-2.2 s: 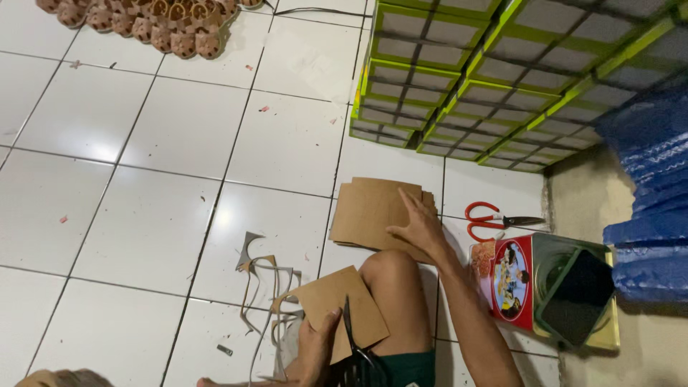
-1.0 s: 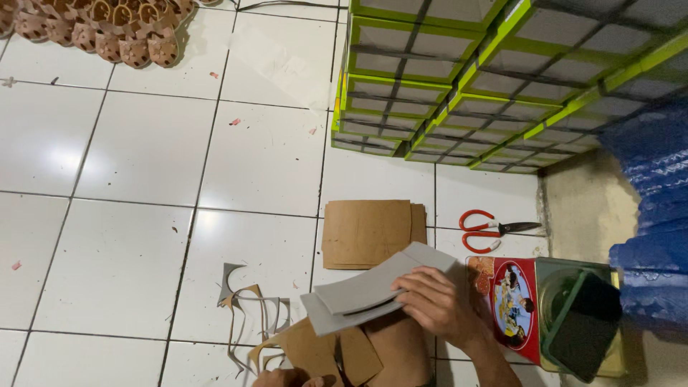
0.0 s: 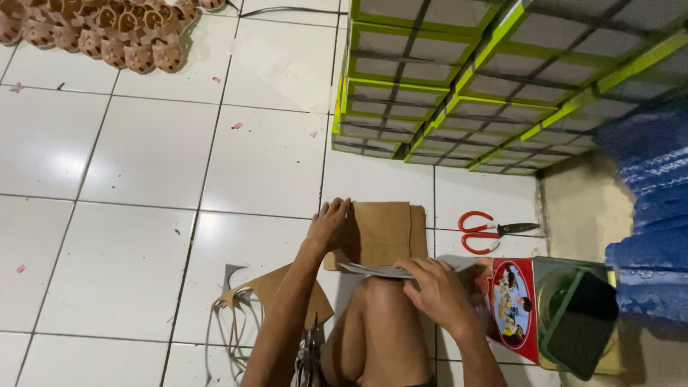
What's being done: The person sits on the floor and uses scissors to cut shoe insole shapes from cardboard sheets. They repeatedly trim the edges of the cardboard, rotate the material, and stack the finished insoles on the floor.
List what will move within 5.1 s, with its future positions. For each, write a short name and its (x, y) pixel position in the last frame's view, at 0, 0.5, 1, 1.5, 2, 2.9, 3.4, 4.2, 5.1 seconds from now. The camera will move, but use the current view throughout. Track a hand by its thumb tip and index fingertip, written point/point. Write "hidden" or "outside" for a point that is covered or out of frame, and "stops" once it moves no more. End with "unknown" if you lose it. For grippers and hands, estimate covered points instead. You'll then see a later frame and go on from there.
black scissors: (310, 357) (310, 357) (310, 357) (310, 357) (310, 357) (310, 357) (310, 357) (310, 357) (303, 381)
cardboard insole piece: (286, 299) (286, 299) (286, 299) (286, 299) (286, 299) (286, 299) (286, 299) (286, 299) (276, 326)
stack of cardboard sheets: (381, 243) (395, 254) (388, 215) (385, 195) (371, 168) (371, 212) (368, 220) (366, 216) (365, 226)
left hand: (352, 231)/(359, 184) (338, 292)/(359, 271) (346, 229)/(345, 204) (317, 162)/(315, 153) (335, 146)/(323, 135) (342, 191)/(335, 166) (343, 198)/(334, 172) (320, 206)/(312, 185) (294, 289)/(265, 286)
right hand: (406, 283)/(399, 262) (423, 289)/(413, 269) (404, 261)/(394, 243) (403, 231)/(391, 216) (383, 184)/(380, 168) (374, 256)/(368, 235) (388, 260)/(379, 245) (385, 239)/(383, 215) (310, 368)/(315, 322)

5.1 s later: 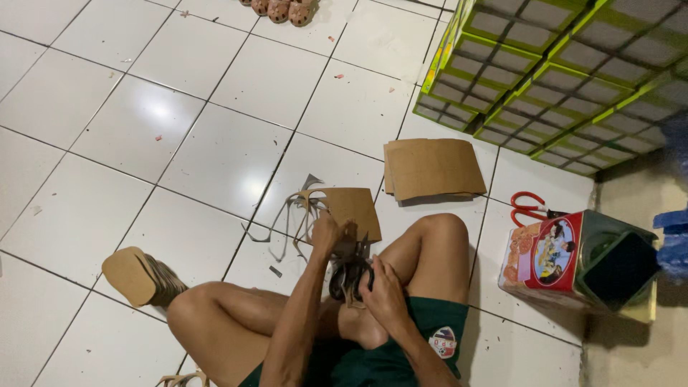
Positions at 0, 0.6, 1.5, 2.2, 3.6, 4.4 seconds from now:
black scissors: (354, 271) (351, 288) (423, 261) (368, 293) (372, 293) (369, 286)
cardboard insole piece: (349, 213) (277, 212) (310, 222) (317, 225) (332, 243) (337, 247)
left hand: (358, 208)/(334, 201) (275, 222)/(270, 214) (296, 231)/(290, 220) (304, 235)/(298, 221) (314, 243)/(309, 251) (314, 246)/(308, 257)
right hand: (355, 274)/(370, 237) (385, 281)/(371, 270) (441, 283)/(425, 267) (364, 303)/(356, 299) (356, 286)/(349, 273) (364, 290)/(357, 277)

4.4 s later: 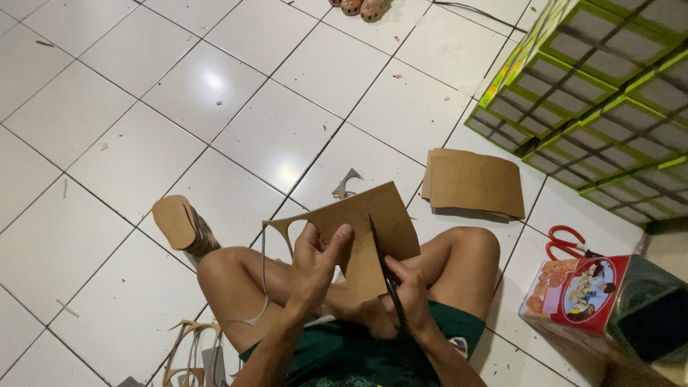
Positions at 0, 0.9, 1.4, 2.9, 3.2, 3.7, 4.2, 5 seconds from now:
black scissors: (389, 282) (388, 275) (391, 273) (393, 277) (393, 279) (391, 273) (384, 262) (376, 259)
cardboard insole piece: (368, 236) (366, 251) (367, 260) (358, 279) (353, 280) (349, 270) (343, 240) (329, 253)
left hand: (347, 229)/(338, 240) (353, 238)/(347, 240) (361, 246)/(343, 256) (364, 246)/(359, 250) (366, 245)/(355, 254) (347, 239)/(352, 236) (343, 278)/(348, 257) (345, 246)/(328, 226)
right hand: (384, 284)/(379, 270) (377, 277)/(375, 273) (381, 277)/(379, 275) (383, 282)/(385, 284) (382, 286)/(387, 289) (380, 278)/(383, 278) (369, 265)/(373, 270) (363, 262)/(362, 259)

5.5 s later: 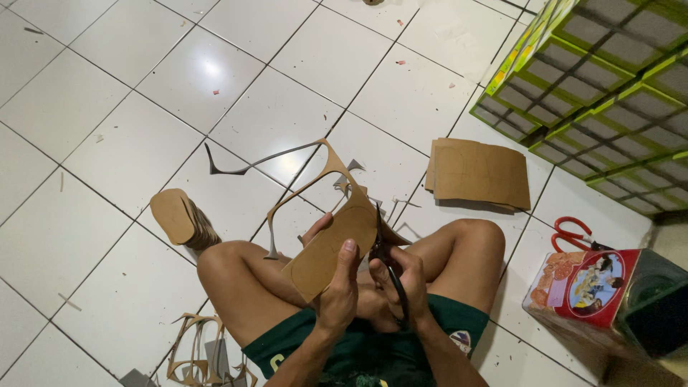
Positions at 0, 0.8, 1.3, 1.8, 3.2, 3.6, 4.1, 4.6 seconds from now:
cardboard insole piece: (332, 250) (330, 246) (329, 249) (329, 247) (326, 239) (323, 232) stops
left hand: (348, 243)/(331, 217) (355, 234)/(342, 207) (356, 243)/(346, 215) (359, 244)/(352, 216) (355, 247)/(358, 250) (354, 243)/(355, 242) (354, 242)/(359, 243) (352, 244)/(350, 244)
right hand: (371, 264)/(372, 266) (370, 261)/(372, 264) (375, 266)/(375, 264) (380, 271)/(380, 273) (378, 277)/(374, 265) (376, 275)/(374, 271) (373, 270)/(372, 267) (374, 279)/(370, 270)

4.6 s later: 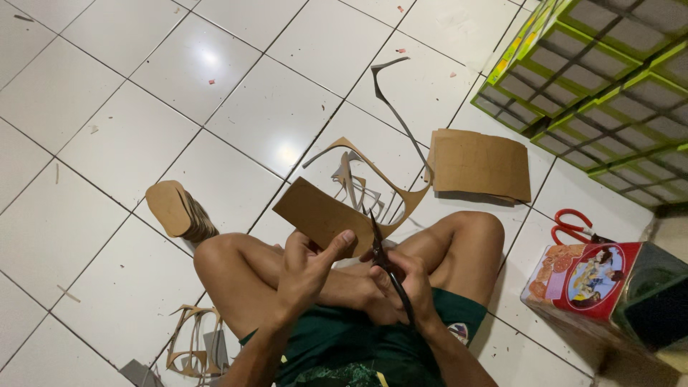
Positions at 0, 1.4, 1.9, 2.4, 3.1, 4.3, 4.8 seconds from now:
black scissors: (382, 258) (381, 265) (382, 267) (379, 269) (382, 272) (392, 281) (398, 288)
cardboard insole piece: (323, 219) (330, 219) (334, 214) (340, 227) (342, 231) (356, 252) (360, 255)
left hand: (349, 236)/(347, 236) (346, 237)/(342, 222) (341, 225)/(338, 202) (346, 237)/(342, 210) (350, 243)/(346, 215) (350, 241)/(348, 223) (353, 243)/(351, 227)
right hand: (371, 271)/(368, 262) (369, 276)/(370, 271) (370, 278)/(371, 273) (366, 277)/(367, 265) (370, 279)/(373, 280) (376, 282)/(368, 268) (384, 286)/(372, 267)

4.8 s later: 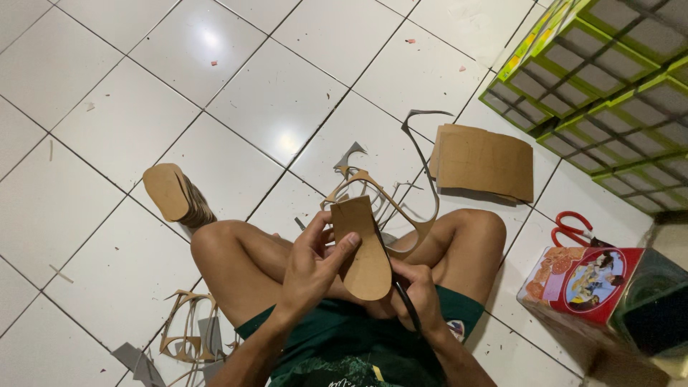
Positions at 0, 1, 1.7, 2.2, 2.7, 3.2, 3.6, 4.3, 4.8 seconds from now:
black scissors: (397, 283) (399, 286) (399, 284) (396, 276) (390, 263) (390, 261) stops
cardboard insole piece: (361, 248) (366, 259) (367, 259) (371, 272) (367, 271) (361, 272) (354, 271) stops
left hand: (355, 236)/(353, 219) (361, 239)/(361, 215) (364, 238)/(358, 205) (368, 246)/(362, 209) (368, 244)/(359, 200) (365, 243)/(359, 200) (363, 246)/(357, 203) (360, 236)/(348, 220) (364, 241)/(354, 221)
right hand: (383, 280)/(372, 260) (371, 273)/(370, 253) (365, 285)/(370, 261) (371, 267)/(369, 255) stops

